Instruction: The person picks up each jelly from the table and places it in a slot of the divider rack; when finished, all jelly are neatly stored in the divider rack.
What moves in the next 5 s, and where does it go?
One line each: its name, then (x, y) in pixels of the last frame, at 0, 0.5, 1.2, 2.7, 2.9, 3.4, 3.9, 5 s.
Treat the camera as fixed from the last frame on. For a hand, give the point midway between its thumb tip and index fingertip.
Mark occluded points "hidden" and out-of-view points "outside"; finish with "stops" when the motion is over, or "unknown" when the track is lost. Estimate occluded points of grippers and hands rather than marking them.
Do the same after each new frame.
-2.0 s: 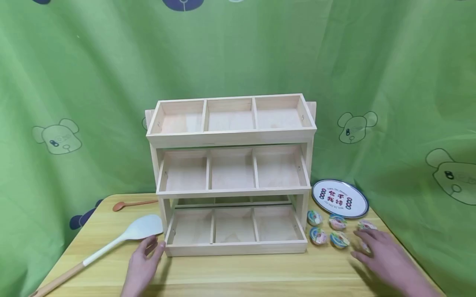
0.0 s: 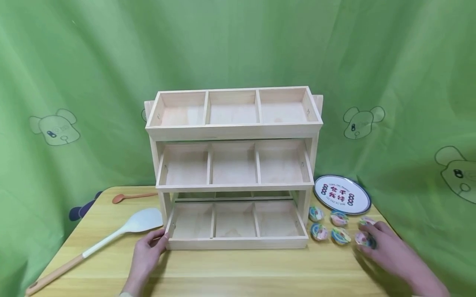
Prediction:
colorful jelly cup: (365, 240) (356, 238) (334, 235) (290, 224) (285, 223) (269, 221) (258, 220) (236, 219)
right hand: (367, 235) (358, 235) (337, 233) (295, 222) (290, 221) (274, 220) (263, 222) (242, 219)

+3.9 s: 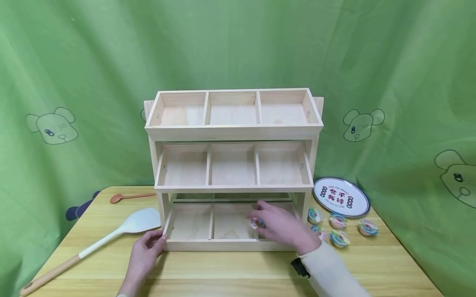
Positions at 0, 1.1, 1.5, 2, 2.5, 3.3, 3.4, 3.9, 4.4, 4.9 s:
colorful jelly cup: (257, 222) (235, 220) (223, 220) (212, 218) (199, 218) (184, 219) (183, 220) (181, 221) (184, 221) (186, 221)
right hand: (262, 223) (241, 220) (229, 220) (218, 218) (207, 219) (192, 219) (191, 220) (189, 221) (191, 217) (204, 218)

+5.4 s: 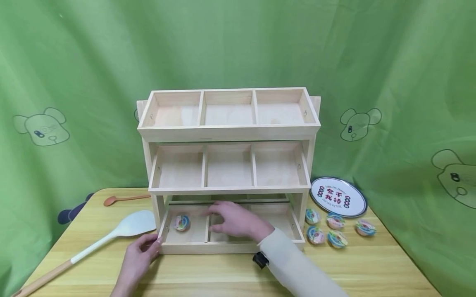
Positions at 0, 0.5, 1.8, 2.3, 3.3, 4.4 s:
right hand: (219, 220) (230, 218) (266, 222) (284, 227) (325, 230) (340, 237)

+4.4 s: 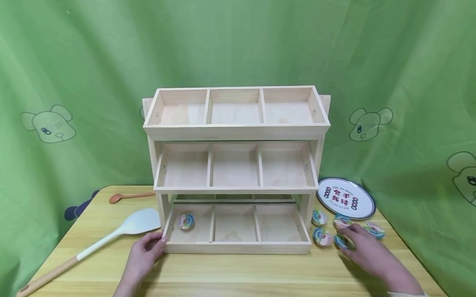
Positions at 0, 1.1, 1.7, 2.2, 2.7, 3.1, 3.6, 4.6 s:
colorful jelly cup: (343, 242) (343, 243) (331, 242) (318, 240) (305, 238) (296, 238) (280, 232) (254, 231)
right hand: (348, 239) (346, 239) (335, 240) (321, 237) (309, 237) (301, 236) (283, 231) (259, 231)

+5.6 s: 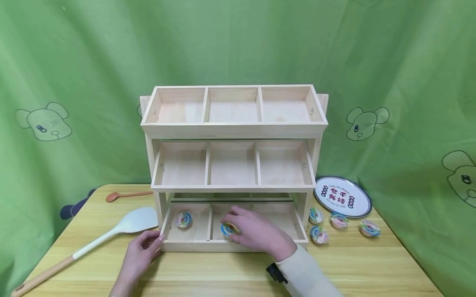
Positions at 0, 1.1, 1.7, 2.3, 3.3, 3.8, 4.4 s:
colorful jelly cup: (230, 229) (200, 227) (194, 229) stops
right hand: (236, 229) (208, 227) (201, 228) (205, 231) (225, 232) (244, 236) (267, 235)

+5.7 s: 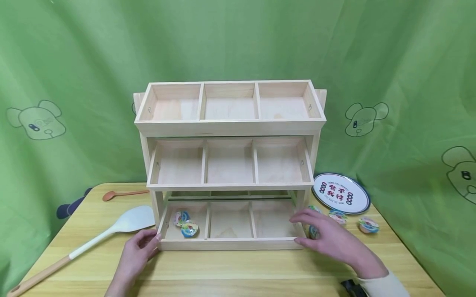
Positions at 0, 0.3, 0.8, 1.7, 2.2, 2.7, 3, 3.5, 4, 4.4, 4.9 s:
colorful jelly cup: (314, 232) (314, 232) (314, 232) (317, 232) (317, 232) (318, 231) (317, 231) (310, 230) (302, 228) (292, 226) (278, 225)
right hand: (303, 229) (311, 229) (320, 229) (321, 232) (321, 232) (323, 230) (322, 229) (316, 229) (309, 227) (298, 226) (285, 224)

